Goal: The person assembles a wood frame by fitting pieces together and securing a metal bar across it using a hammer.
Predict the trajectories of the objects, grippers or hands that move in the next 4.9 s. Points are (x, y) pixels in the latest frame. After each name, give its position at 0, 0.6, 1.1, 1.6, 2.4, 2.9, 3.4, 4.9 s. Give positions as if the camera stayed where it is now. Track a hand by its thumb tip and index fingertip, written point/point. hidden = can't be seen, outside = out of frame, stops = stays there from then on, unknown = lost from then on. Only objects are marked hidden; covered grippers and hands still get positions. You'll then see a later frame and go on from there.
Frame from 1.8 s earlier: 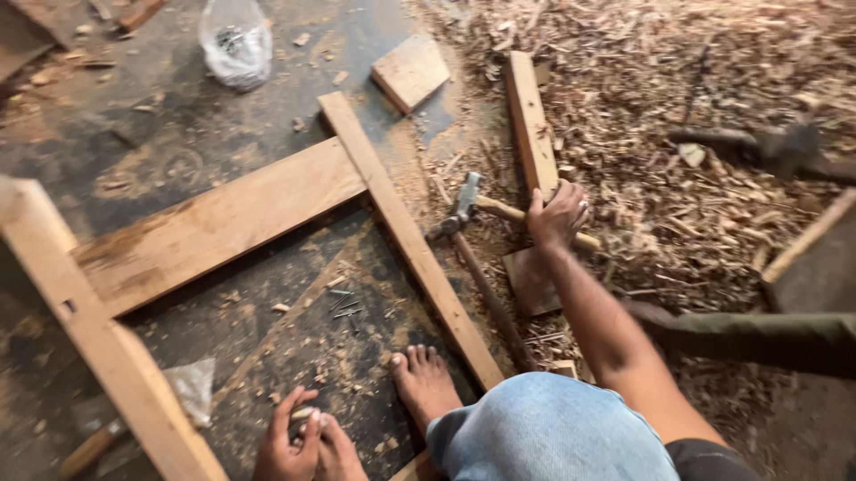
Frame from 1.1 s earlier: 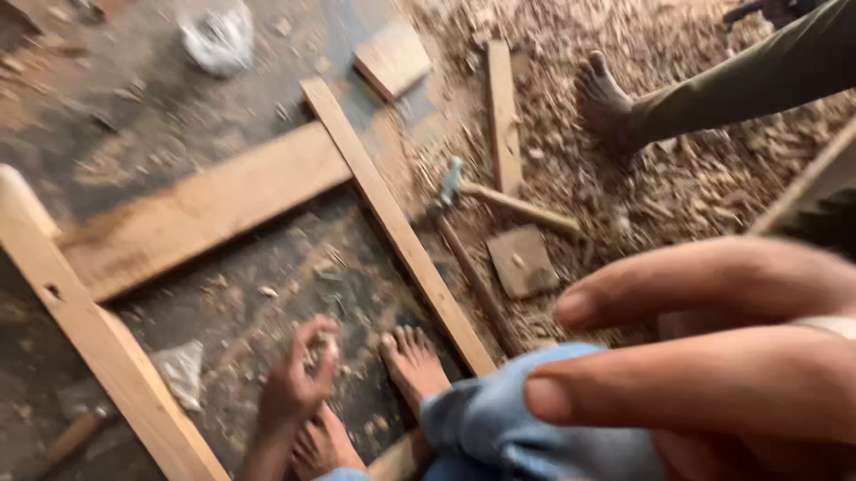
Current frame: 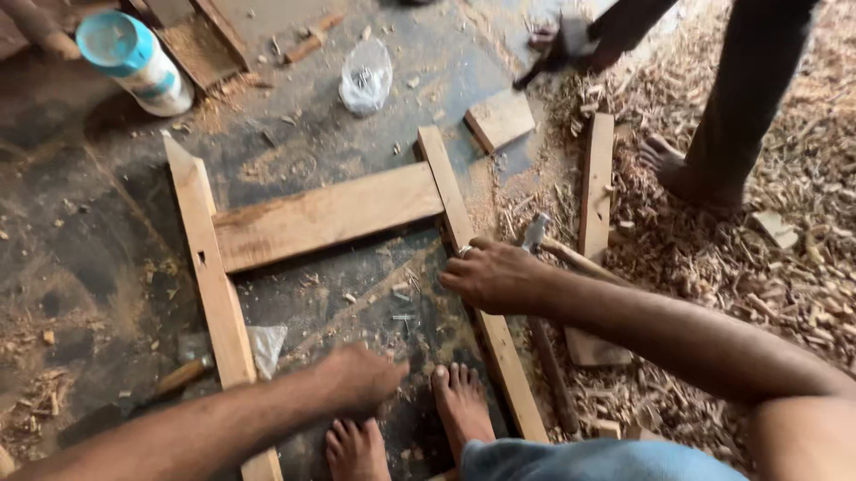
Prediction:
long metal bar clamp: (578, 40) outside (490, 22) (288, 154) (294, 311) (291, 327) (213, 368) (234, 358)
left hand: (376, 396)/(392, 373) (377, 402)/(378, 383) (419, 372)/(412, 361) (374, 370)/(378, 362) (222, 333)/(217, 341) (204, 360)/(191, 364) outside (255, 475)/(253, 452)
right hand: (470, 289)/(436, 274) outside (466, 40)/(485, 10) (336, 178)/(356, 166) (385, 285)/(407, 275) (374, 289)/(377, 283) (406, 282)/(399, 267) (350, 316)/(340, 299)

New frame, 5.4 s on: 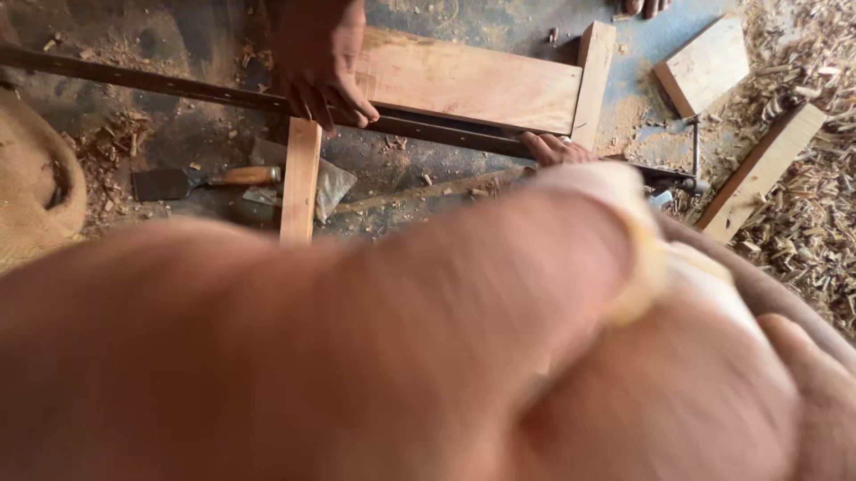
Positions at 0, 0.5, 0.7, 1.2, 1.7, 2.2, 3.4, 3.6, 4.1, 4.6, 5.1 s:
long metal bar clamp: (354, 115) (357, 122) (398, 97) (390, 111) (389, 114) (375, 116) (367, 104) (361, 94) (395, 72) (398, 86) (388, 95)
left hand: (587, 400)/(644, 349) (391, 297)/(387, 262) (366, 329)/(364, 304) (405, 278)/(400, 251) (375, 322)/(372, 297) (380, 314)/(380, 288) (374, 308)/(373, 287) (379, 296)/(378, 281) (381, 282)/(387, 258) (381, 277)/(387, 248) (322, 174)/(289, 164)
right hand: (524, 176)/(527, 130) (527, 202)/(518, 161) (537, 220)/(523, 176) (549, 177)/(551, 127) (555, 146)/(559, 136) (547, 148)/(554, 148) (555, 147)/(557, 138) (637, 107)/(640, 101) (764, 165)/(755, 173) (758, 168)/(733, 185) (734, 176)/(713, 188)

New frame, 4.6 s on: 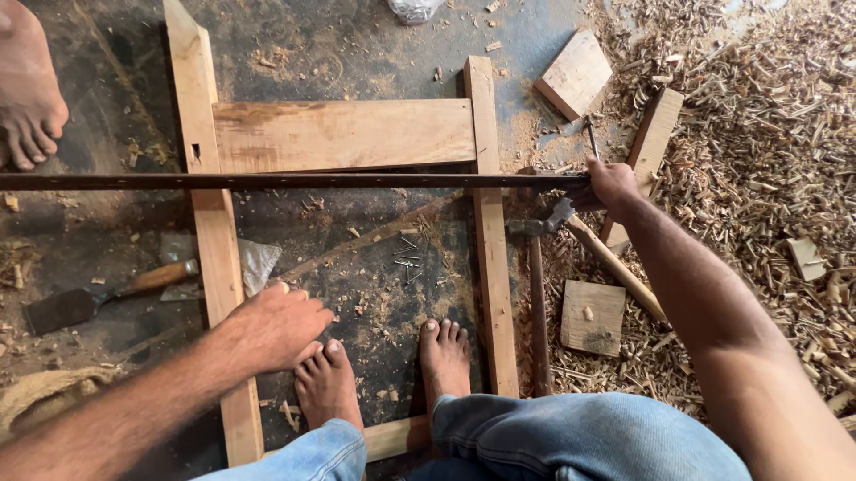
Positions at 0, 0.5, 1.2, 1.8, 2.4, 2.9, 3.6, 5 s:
long metal bar clamp: (281, 180) (275, 190) (281, 212) (304, 209) (297, 203) (282, 210) (287, 194) (271, 221)
left hand: (315, 351)/(314, 322) (234, 276)/(198, 278) (232, 329)/(215, 320) (235, 269)/(207, 239) (179, 203)/(171, 217) (181, 222)/(173, 226) (165, 202)/(165, 197) outside
right hand: (590, 158)/(582, 175) (578, 169)/(570, 182) (546, 172)/(553, 193) (535, 175)/(541, 190) (523, 166)/(531, 171) (532, 171)/(538, 164) (558, 187)/(565, 186) (505, 198)/(517, 196)

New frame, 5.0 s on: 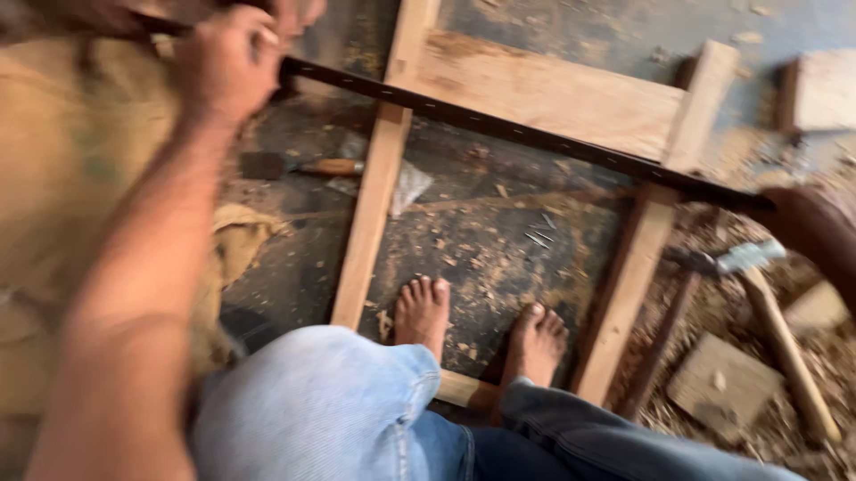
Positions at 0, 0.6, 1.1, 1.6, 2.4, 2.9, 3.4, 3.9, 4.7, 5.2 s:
long metal bar clamp: (461, 116) (458, 116) (460, 118) (450, 124) (440, 108) (433, 104) (464, 103) (486, 102) (479, 92) (434, 108)
left hand: (270, 45)/(271, 37) (294, 138)/(285, 133) (317, 103)/(313, 58) (334, 112)/(336, 90) (318, 104)/(305, 42) (331, 99)/(331, 43) (358, 73)/(372, 43) (428, 91)/(445, 48) (398, 87)/(407, 25) (454, 189)/(478, 158)
right hand: (724, 202)/(741, 206) (725, 194)/(743, 200) (725, 197)/(745, 205) (723, 201)/(735, 207) (724, 201)/(734, 203) (725, 193)/(736, 182) (768, 223)/(783, 195) (814, 276)/(823, 259) (825, 226)/(830, 220) outside/(839, 204)

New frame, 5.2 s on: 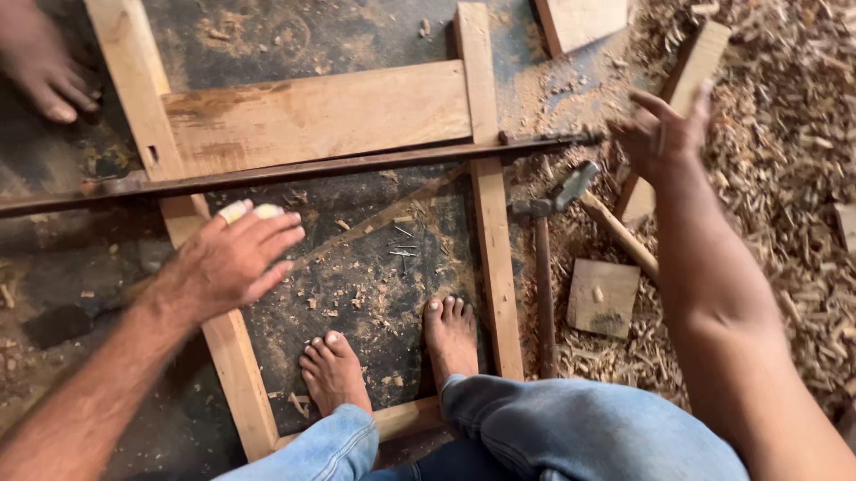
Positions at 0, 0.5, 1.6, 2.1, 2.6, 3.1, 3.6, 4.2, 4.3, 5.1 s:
long metal bar clamp: (247, 178) (258, 170) (304, 146) (316, 105) (322, 99) (329, 110) (323, 100) (317, 100) (311, 88) (308, 113)
left hand: (287, 270)/(294, 229) (288, 354)/(289, 329) (358, 174)/(346, 133) (390, 135)/(369, 109) (417, 127)/(351, 117) (411, 139)/(350, 124) (410, 129)/(348, 119) (396, 128)/(342, 111) (395, 120)/(338, 105) (399, 144)/(350, 127)
right hand: (695, 84)/(626, 100) (582, 113)/(579, 118) (634, 25)/(631, 32) (642, 70)/(637, 70) (788, 140)/(677, 158) (834, 110)/(713, 160) outside/(727, 159) outside/(748, 167) (855, 156)/(712, 166) (804, 137)/(686, 149)

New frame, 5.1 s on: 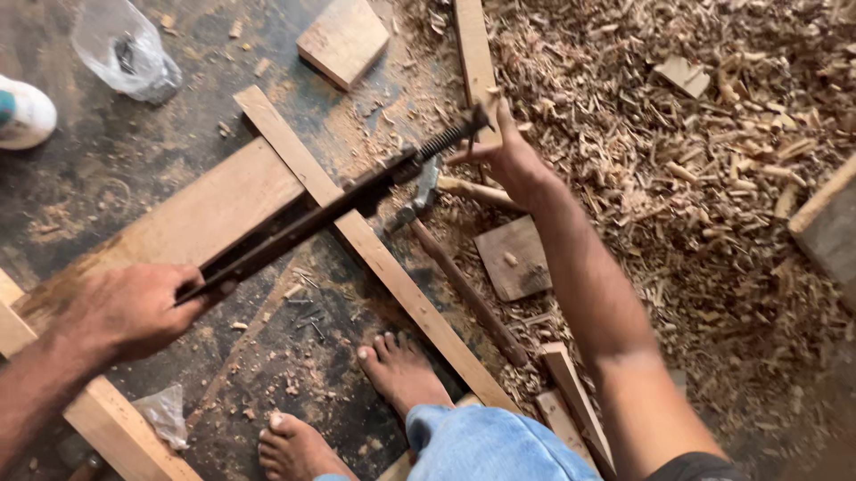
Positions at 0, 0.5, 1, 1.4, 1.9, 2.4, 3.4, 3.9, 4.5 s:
long metal bar clamp: (147, 314) (136, 308) (164, 337) (146, 340) (134, 332) (157, 334) stops
wooden frame: (167, 230) (167, 230) (167, 230) (167, 230) (167, 230) (167, 230) (167, 230) (68, 259) (92, 250)
left hand: (224, 293)/(191, 301) (215, 294)/(182, 296) (236, 312)/(193, 331) (232, 324)/(187, 343) (220, 328)/(175, 336) (243, 309)/(207, 329) (162, 444)/(131, 475) (198, 421)/(167, 453) (193, 392)/(178, 429)
right hand: (508, 95)/(455, 147) (547, 122)/(485, 172) (480, 43)/(432, 99) (493, 121)/(496, 186) (516, 124)/(455, 129) (446, 98)/(437, 128) (386, 231)/(406, 200) (375, 243)/(380, 214) (384, 231)/(399, 205)

